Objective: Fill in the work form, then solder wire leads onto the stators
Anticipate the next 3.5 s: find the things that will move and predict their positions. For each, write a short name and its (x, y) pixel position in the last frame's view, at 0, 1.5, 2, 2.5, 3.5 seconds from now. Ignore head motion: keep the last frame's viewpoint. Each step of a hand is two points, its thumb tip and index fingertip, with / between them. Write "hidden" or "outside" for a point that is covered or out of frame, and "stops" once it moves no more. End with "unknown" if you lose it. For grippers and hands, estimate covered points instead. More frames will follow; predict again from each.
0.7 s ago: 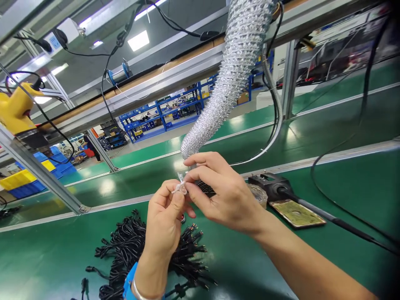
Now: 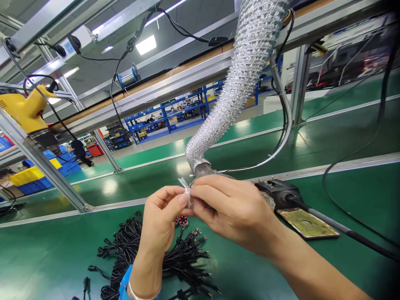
small clear plastic scrap: (186, 191) hidden hidden (230, 194) (230, 194)

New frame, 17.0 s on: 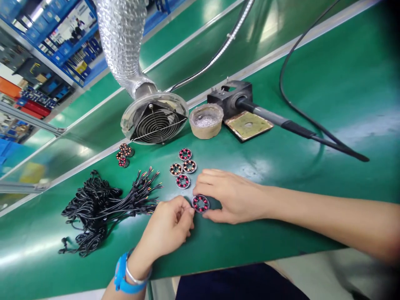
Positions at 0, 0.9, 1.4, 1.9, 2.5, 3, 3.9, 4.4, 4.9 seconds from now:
round stator with red coils: (182, 181) (182, 181) (182, 181) (182, 181) (182, 181) (185, 183) (193, 183) stops
left hand: (194, 208)/(192, 218) (189, 199)/(185, 211) (188, 196)/(182, 207) (195, 216)/(189, 219) (182, 194)/(182, 200) (187, 186)/(183, 184) (177, 174)/(175, 185) (191, 187)/(182, 194) (185, 177)/(183, 189)
right hand: (205, 213)/(198, 200) (197, 208)/(204, 196) (197, 209)/(205, 196) (195, 209)/(206, 197) (197, 211)/(208, 198) (203, 188)/(199, 181) (197, 190)/(188, 177) stops

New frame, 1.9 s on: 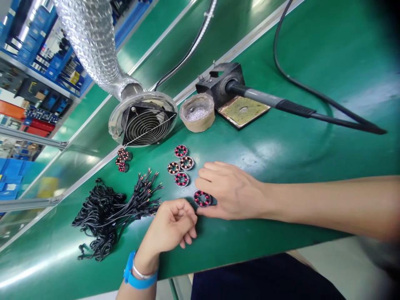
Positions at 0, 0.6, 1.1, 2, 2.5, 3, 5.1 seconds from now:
round stator with red coils: (182, 179) (182, 179) (184, 182) (193, 180) (194, 181) (193, 181) (188, 189)
soldering iron: (275, 102) (275, 102) (275, 102) (275, 102) (275, 102) (275, 102) (240, 174)
left hand: (197, 215)/(192, 218) (181, 194)/(183, 200) (184, 186)/(182, 184) (173, 175)/(173, 185) (189, 186)/(182, 193) (182, 177)/(182, 188) (107, 258)/(110, 250)
right hand: (197, 207)/(207, 193) (199, 209)/(208, 195) (200, 187)/(196, 179) (197, 188)/(186, 175) (196, 188)/(187, 176) (197, 186)/(188, 177) (208, 185)/(203, 181)

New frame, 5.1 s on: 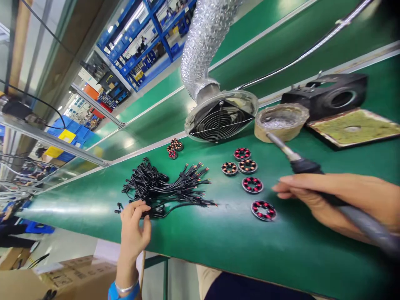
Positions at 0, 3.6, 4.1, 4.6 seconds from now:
soldering iron: (331, 193) hidden hidden (315, 204)
left hand: (147, 213)/(151, 209) (200, 201)/(201, 198) unknown

